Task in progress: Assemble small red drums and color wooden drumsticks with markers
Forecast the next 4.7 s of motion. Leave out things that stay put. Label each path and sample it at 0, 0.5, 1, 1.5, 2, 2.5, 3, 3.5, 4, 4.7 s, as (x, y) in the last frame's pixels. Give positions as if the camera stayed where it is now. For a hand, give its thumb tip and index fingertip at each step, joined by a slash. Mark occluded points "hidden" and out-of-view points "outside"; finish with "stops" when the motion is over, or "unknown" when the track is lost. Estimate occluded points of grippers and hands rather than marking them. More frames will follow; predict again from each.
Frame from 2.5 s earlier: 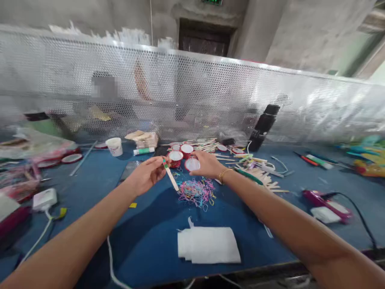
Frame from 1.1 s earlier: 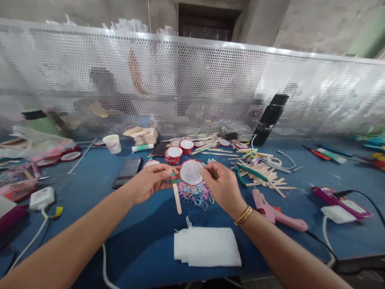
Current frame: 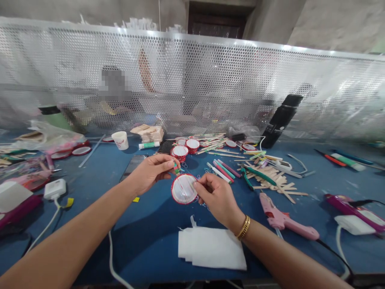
small red drum with white top: (185, 189) (185, 188) (185, 188) (185, 188) (186, 186) (190, 179) (191, 177) (191, 176) (203, 165) (201, 165)
flat craft stick with colored tip: (177, 172) (178, 171) (178, 171) (178, 170) (180, 168) (185, 161) (186, 159) (187, 158) (201, 150) hidden
left hand: (177, 162)/(176, 165) (177, 163)/(177, 165) (178, 164)/(177, 166) (178, 163)/(178, 165) (178, 164)/(178, 163) (178, 161)/(184, 167) (183, 165)/(190, 171) (182, 165)/(188, 171) (173, 157)/(184, 160) (184, 176)/(181, 171)
right hand: (194, 183)/(199, 192) (194, 183)/(200, 191) (195, 183)/(199, 190) (195, 182)/(199, 190) (195, 181)/(199, 188) (200, 175)/(203, 183) (201, 173)/(205, 182) (201, 173)/(204, 181) (211, 164)/(211, 172) (209, 166)/(211, 170)

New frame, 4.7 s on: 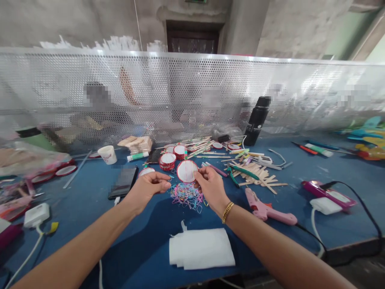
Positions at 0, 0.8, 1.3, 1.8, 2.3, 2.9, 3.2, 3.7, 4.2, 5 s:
small red drum with white top: (187, 171) (196, 164) (199, 163) (203, 160) (201, 161) (192, 171) (183, 175) (175, 176) (177, 177) (181, 179)
left hand: (171, 185)/(168, 179) (167, 175)/(172, 174) (185, 182)/(184, 178) (206, 186)/(207, 175) (208, 192)/(213, 185) (176, 177)/(176, 174) (183, 167)/(182, 169) (178, 173)/(176, 168) (179, 174)/(175, 167) (183, 172)/(179, 171)
right hand: (193, 171)/(196, 175) (202, 165)/(206, 165) (205, 164)/(208, 163) (209, 161)/(212, 160) (208, 162)/(211, 160) (199, 171)/(199, 169) (193, 173)/(193, 171) (184, 174)/(186, 177) (188, 173)/(189, 178) (190, 174)/(192, 178)

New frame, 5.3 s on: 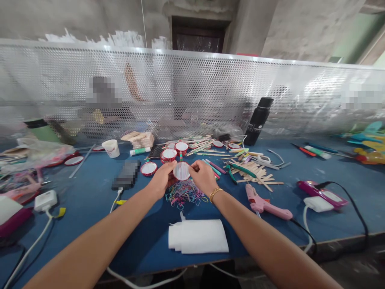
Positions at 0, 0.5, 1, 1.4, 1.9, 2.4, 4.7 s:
left hand: (179, 161)/(180, 165) (170, 156)/(168, 162) (173, 157)/(170, 162) (169, 156)/(171, 160) (199, 194)/(197, 198) (201, 199)/(189, 201) (187, 170)/(185, 174)
right hand: (191, 167)/(192, 171) (197, 165)/(197, 168) (194, 163)/(193, 164) (207, 153)/(207, 155) (223, 147)/(225, 151) (221, 146)/(223, 142) unknown

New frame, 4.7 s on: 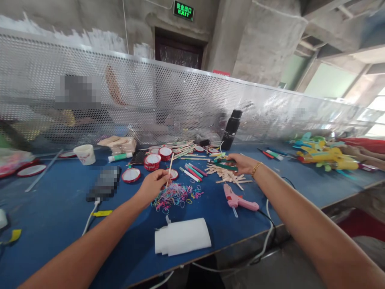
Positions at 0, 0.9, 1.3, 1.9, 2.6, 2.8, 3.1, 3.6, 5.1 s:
thin wooden stick: (170, 169) (178, 190) (156, 167) (157, 162) (167, 171) stops
green-handled cutting pliers: hidden (218, 153) (213, 160) (180, 177) (180, 181) stops
left hand: (173, 175)/(170, 179) (170, 200)/(164, 212) (144, 178)/(147, 184) (151, 166)/(154, 173) (158, 175)/(162, 181) (158, 175)/(161, 182) (158, 175)/(160, 182) (157, 175)/(161, 182) (161, 179)/(160, 182)

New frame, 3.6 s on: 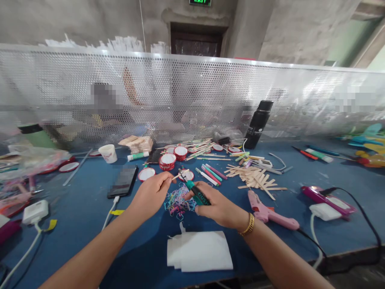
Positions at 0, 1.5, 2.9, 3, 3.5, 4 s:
green-handled cutting pliers: (194, 189) (195, 192) (192, 197) (191, 197) (193, 193) (226, 161)
right hand: (199, 209)/(187, 200) (203, 213)/(193, 197) (196, 216)/(187, 192) (196, 216)/(187, 193) (198, 216)/(184, 190) (223, 172)/(222, 157)

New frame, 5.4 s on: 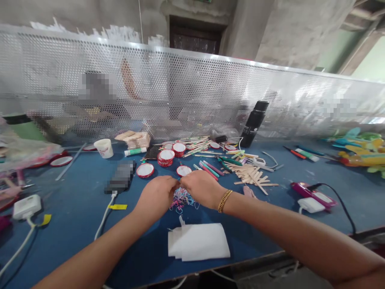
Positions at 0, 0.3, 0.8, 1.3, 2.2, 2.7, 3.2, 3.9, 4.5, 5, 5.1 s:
pink hot glue gun: (248, 192) (248, 192) (248, 192) (248, 192) (248, 192) (248, 192) (248, 192) (260, 198) (232, 199) (224, 200) (224, 200)
short wooden stick piece: hidden hidden (184, 172) (184, 178) (183, 179) (183, 179) (181, 175) (181, 180) (183, 183) stops
left hand: (174, 185)/(177, 192) (172, 185)/(176, 191) (172, 177)/(175, 178) (180, 180)/(181, 169) (186, 186)/(183, 178) (185, 184)/(183, 179) (183, 180)/(180, 173) (180, 185)/(182, 178) (181, 189)/(183, 182) stops
right hand: (186, 185)/(187, 188) (186, 184)/(186, 187) (190, 170)/(185, 175) (184, 176)/(185, 168) (182, 181)/(185, 174) (183, 181)/(185, 173) (266, 190)/(261, 181) (273, 208)/(262, 199) (243, 206)/(219, 209) (234, 206)/(216, 217) (234, 206)/(215, 216)

